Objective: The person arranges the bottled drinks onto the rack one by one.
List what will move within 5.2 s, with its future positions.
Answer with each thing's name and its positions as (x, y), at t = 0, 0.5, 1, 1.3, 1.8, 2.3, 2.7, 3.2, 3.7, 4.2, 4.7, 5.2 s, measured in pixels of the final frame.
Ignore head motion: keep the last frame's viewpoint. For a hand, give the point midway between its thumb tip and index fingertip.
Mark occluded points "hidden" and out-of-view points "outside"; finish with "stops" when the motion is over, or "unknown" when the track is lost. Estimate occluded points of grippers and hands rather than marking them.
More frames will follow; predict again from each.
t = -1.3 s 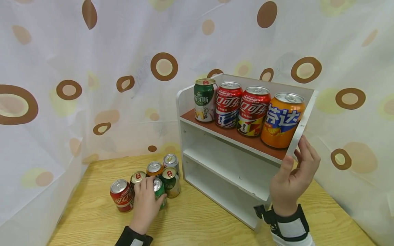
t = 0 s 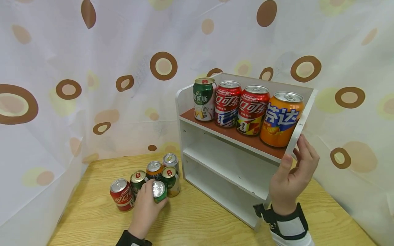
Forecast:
green Sprite can: (159, 195) (160, 195) (164, 179) (173, 171) (188, 161) (196, 155) (200, 152) (202, 151) (205, 150) (207, 150) stops
left hand: (168, 187) (167, 187) (171, 171) (182, 164) (196, 153) (203, 146) (207, 144) (210, 142) (212, 141) (215, 140) (216, 137) (212, 142)

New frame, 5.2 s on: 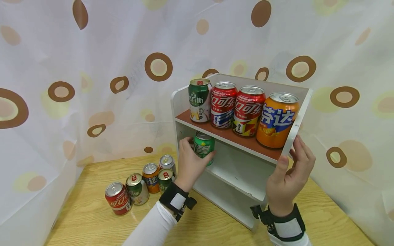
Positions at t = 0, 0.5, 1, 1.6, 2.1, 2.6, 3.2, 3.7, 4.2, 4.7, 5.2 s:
green Sprite can: (204, 149) (204, 149) (204, 149) (204, 149) (209, 151) (217, 154) (230, 159) (237, 163) (245, 166) (252, 169) (257, 171)
left hand: (208, 143) (208, 146) (205, 148) (205, 149) (209, 150) (218, 152) (230, 157) (236, 159) (244, 163) (250, 165) (255, 167)

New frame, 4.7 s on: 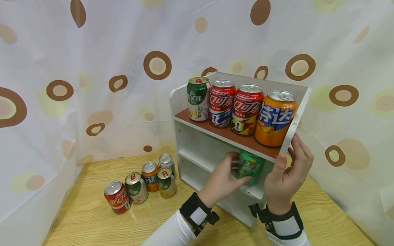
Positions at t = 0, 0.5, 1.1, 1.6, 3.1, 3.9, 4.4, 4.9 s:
green Sprite can: (251, 168) (255, 170) stops
left hand: (249, 164) (254, 166) (256, 167) (249, 169) (210, 162) (174, 171) stops

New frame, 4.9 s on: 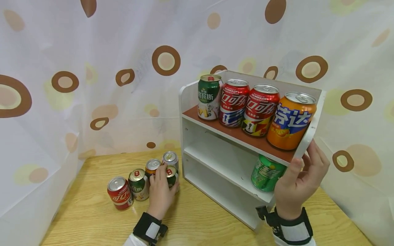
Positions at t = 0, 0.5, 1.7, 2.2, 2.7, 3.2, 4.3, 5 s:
dark green and yellow kvass can: (172, 180) (173, 182) (178, 178) (187, 172) (198, 165) (206, 161) (218, 154) (223, 151)
left hand: (178, 171) (179, 175) (185, 171) (194, 163) (205, 157) (212, 153) (224, 145) (229, 142)

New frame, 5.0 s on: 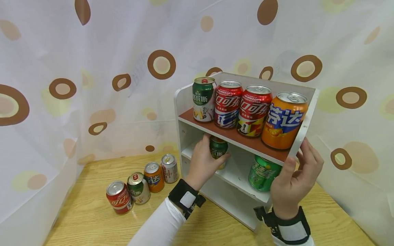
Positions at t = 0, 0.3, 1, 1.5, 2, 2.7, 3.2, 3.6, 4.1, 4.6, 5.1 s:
dark green and yellow kvass can: (219, 152) (219, 152) (219, 152) (219, 152) (227, 155) (237, 160) (242, 162) stops
left hand: (226, 142) (226, 142) (219, 147) (220, 148) (227, 151) (236, 155) (240, 157) (240, 156) (241, 157) (232, 159) (212, 166)

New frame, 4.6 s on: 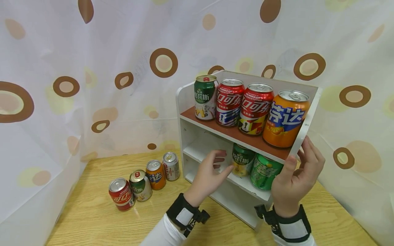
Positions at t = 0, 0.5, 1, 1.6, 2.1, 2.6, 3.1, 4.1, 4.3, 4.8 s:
red Coca-Cola can: (122, 194) (122, 194) (122, 194) (122, 194) (122, 194) (122, 195) (121, 196) (120, 197) (118, 197) (115, 188)
left hand: (233, 157) (214, 164) (183, 164) (146, 166) (132, 172) (132, 180) (133, 184) (131, 186) (129, 185) (123, 177)

